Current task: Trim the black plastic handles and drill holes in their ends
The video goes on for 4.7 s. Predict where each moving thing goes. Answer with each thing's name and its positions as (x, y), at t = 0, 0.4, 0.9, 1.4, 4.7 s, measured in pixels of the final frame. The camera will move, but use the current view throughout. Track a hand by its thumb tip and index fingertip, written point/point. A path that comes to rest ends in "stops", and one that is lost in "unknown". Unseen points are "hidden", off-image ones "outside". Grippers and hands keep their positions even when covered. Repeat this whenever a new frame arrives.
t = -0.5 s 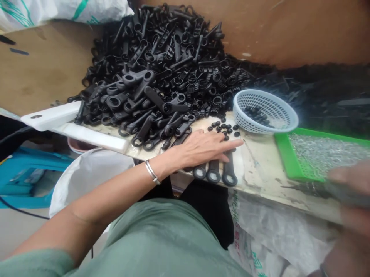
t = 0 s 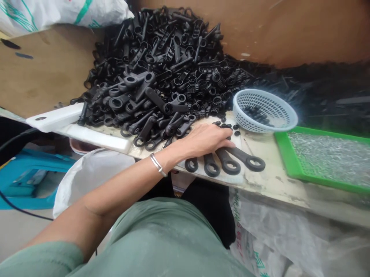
bunch of black plastic handles: (223, 161) (220, 156) (218, 162) (217, 152) (52, 187)
left hand: (233, 144)/(222, 143) (229, 134)/(213, 136) (228, 138)/(210, 138) (221, 126)/(207, 130) (53, 156)/(63, 166)

